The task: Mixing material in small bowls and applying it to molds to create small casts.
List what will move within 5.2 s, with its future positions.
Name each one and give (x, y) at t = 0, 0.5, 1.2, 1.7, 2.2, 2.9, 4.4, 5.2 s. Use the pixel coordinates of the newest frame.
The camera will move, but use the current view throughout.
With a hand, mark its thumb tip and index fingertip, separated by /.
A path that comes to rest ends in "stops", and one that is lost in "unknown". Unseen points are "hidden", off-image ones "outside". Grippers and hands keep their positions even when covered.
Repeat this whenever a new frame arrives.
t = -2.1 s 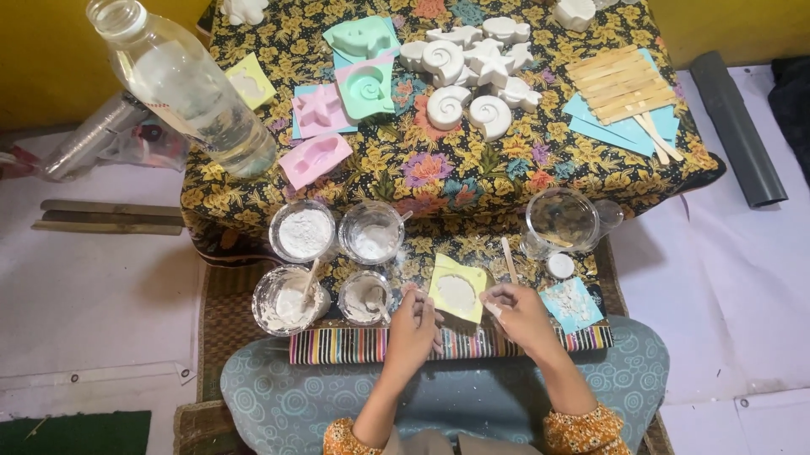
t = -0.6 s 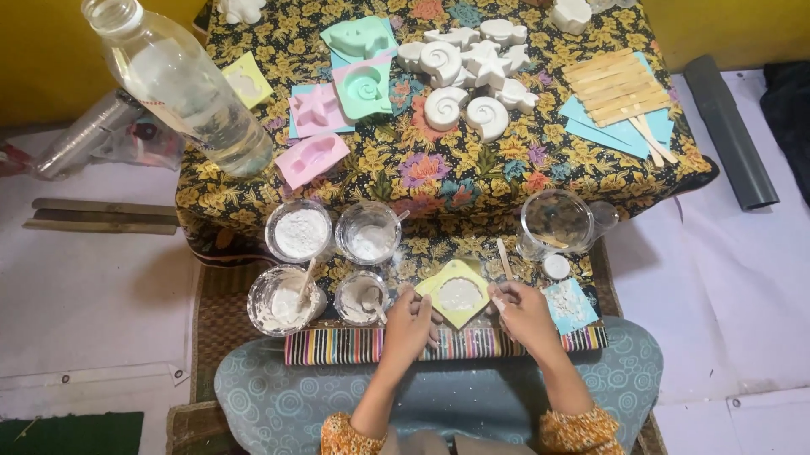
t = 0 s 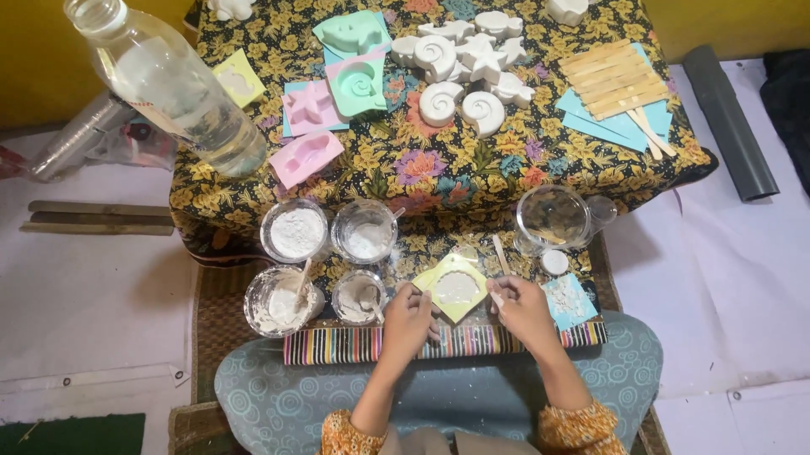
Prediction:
yellow silicone shell mold filled with plaster: (456, 287) (453, 281) (456, 278) (454, 280) (459, 283) (469, 270) (438, 264) (433, 263)
woven popsicle-stick hand fan: (614, 80) (614, 80) (614, 80) (614, 80) (614, 80) (617, 73) (598, 292) (570, 260)
left hand: (425, 293)/(429, 298) (429, 293)/(431, 290) (431, 292)/(434, 293) (428, 292)/(432, 295) (418, 293)/(435, 282) (437, 271)/(468, 257) (409, 269)/(433, 250) (404, 268)/(426, 246)
right hand: (494, 283)/(489, 290) (486, 291)/(481, 297) (482, 289)/(477, 290) (484, 292)/(478, 296) (489, 292)/(488, 291) (641, 119)/(663, 104) (721, 255)/(705, 262) (683, 290)/(661, 294)

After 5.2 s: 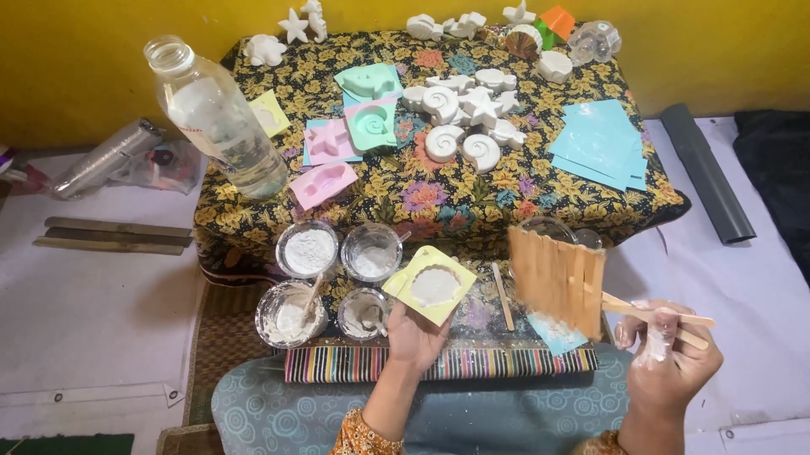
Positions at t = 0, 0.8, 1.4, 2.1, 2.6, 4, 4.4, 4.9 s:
woven popsicle-stick hand fan: (559, 281) (541, 367) (548, 285) (534, 292) (516, 369) (538, 295) (545, 293) (533, 374)
left hand: (407, 289)/(427, 270) (423, 291)/(436, 274) (419, 289)/(434, 274) (415, 294)/(427, 273) (412, 289)/(430, 277) (411, 291)/(428, 275) stops
right hand: (662, 310)/(643, 315) (670, 342)/(656, 348) (641, 333)/(627, 334) (632, 344)/(619, 350) (644, 354)/(635, 355) (629, 355)/(614, 359) (636, 342)/(625, 349) (646, 352)/(644, 359)

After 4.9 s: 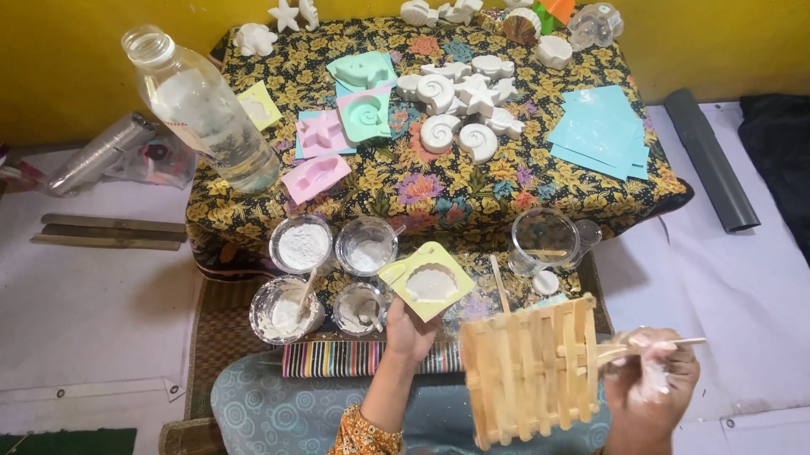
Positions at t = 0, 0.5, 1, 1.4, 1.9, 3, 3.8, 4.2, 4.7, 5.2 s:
woven popsicle-stick hand fan: (532, 369) (523, 322) (524, 303) (535, 288) (517, 318) (518, 357) (533, 294) (520, 314) (523, 319) (518, 380)
right hand: (647, 346)/(645, 353) (633, 352)/(628, 350) (616, 355)/(612, 347) (618, 341)/(611, 339) (620, 353)/(617, 350) (634, 367)/(636, 361) (610, 352)/(601, 355) (616, 351)/(605, 353) (616, 364)/(614, 357) (636, 368)/(638, 371)

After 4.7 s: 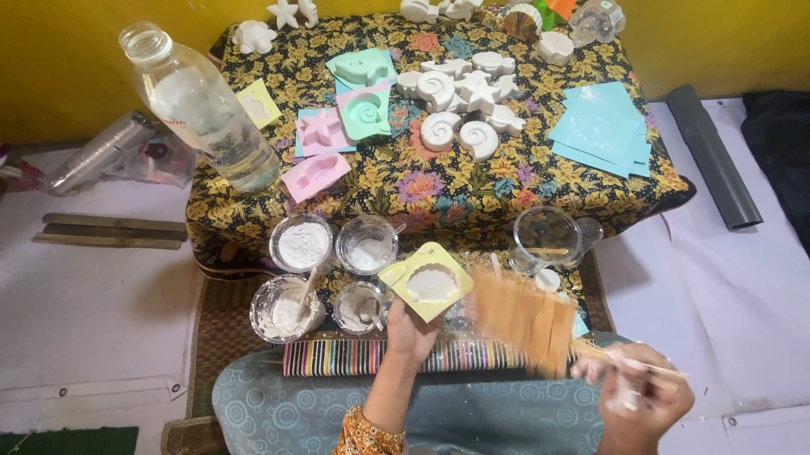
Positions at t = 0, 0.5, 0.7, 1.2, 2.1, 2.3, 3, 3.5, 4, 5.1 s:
woven popsicle-stick hand fan: (524, 318) (518, 379) (513, 361) (516, 363) (528, 380) (524, 384) (518, 378) (527, 317) (540, 300) (554, 303)
right hand: (617, 363)/(615, 356) (637, 367)/(639, 370) (625, 379)/(638, 369) (633, 359)/(635, 361) (633, 366)/(657, 367) (638, 365)/(636, 373) (648, 387)/(636, 381) (617, 379)/(617, 367) (625, 361)/(612, 358) (630, 368)/(615, 369)

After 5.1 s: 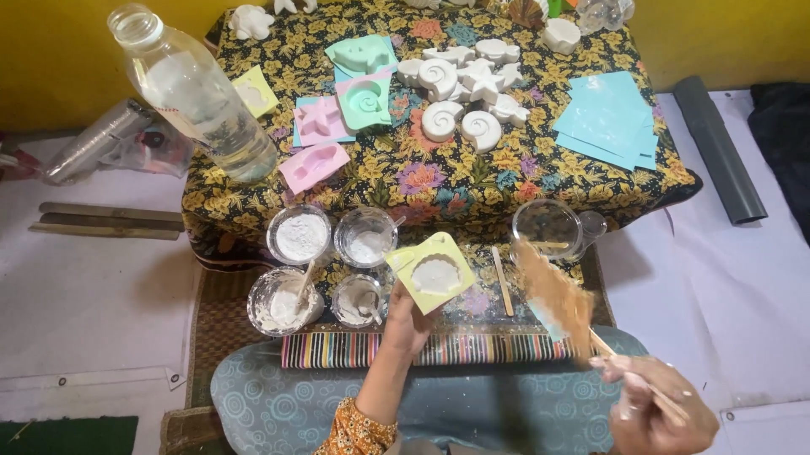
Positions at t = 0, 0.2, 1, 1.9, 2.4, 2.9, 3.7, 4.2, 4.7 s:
woven popsicle-stick hand fan: (556, 298) (532, 319) (513, 376) (508, 384) (511, 343) (525, 316) (517, 329) (509, 356) (527, 309)
left hand: (417, 285)/(415, 273) (419, 289)/(414, 275) (414, 285)/(416, 268) (409, 290)/(411, 279) (405, 288)/(416, 269) (406, 288)/(422, 273) (420, 291)/(421, 273) (425, 294)/(420, 279) (432, 300)/(423, 286)
right hand: (633, 365)/(617, 365) (635, 361)/(618, 371) (640, 376)/(637, 371) (630, 375)/(628, 369) (620, 371)/(622, 361) (628, 357)/(624, 356) (630, 377)/(622, 370) (632, 359)/(625, 359) (621, 363)/(614, 361)

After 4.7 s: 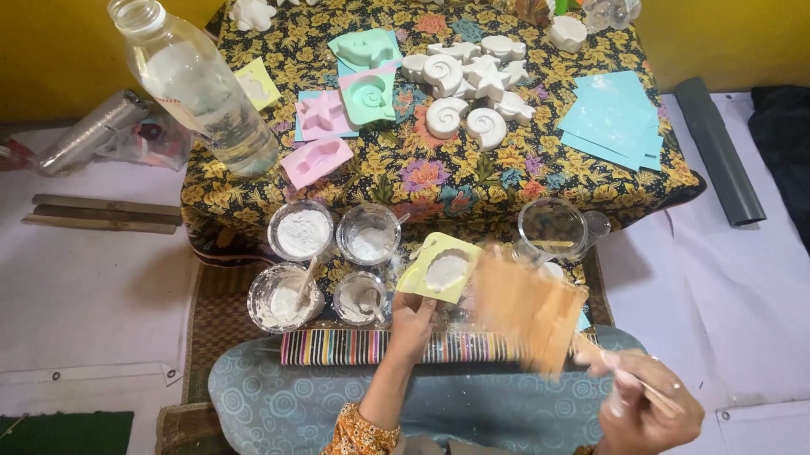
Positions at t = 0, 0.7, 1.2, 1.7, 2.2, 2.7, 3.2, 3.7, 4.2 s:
yellow silicone shell mold filled with plaster: (444, 268) (444, 268) (443, 268) (443, 268) (446, 268) (444, 265) (440, 272) (431, 286) (439, 283)
woven popsicle-stick hand fan: (529, 308) (545, 287) (545, 279) (542, 276) (535, 277) (513, 314) (510, 344) (507, 375) (511, 397)
left hand: (432, 297)/(423, 283) (430, 298)/(421, 285) (429, 296)/(422, 282) (427, 297)/(417, 281) (429, 297)/(418, 281) (427, 295)/(418, 280) (423, 285)/(427, 275) (414, 287)/(424, 273) (414, 284)/(427, 276)
right hand: (623, 364)/(616, 362) (612, 354)/(603, 350) (584, 370)/(583, 361) (593, 365)/(590, 358) (595, 368)/(592, 366) (610, 382)/(605, 389) (628, 385)/(622, 385) (647, 398)/(637, 388) (653, 393)/(658, 395)

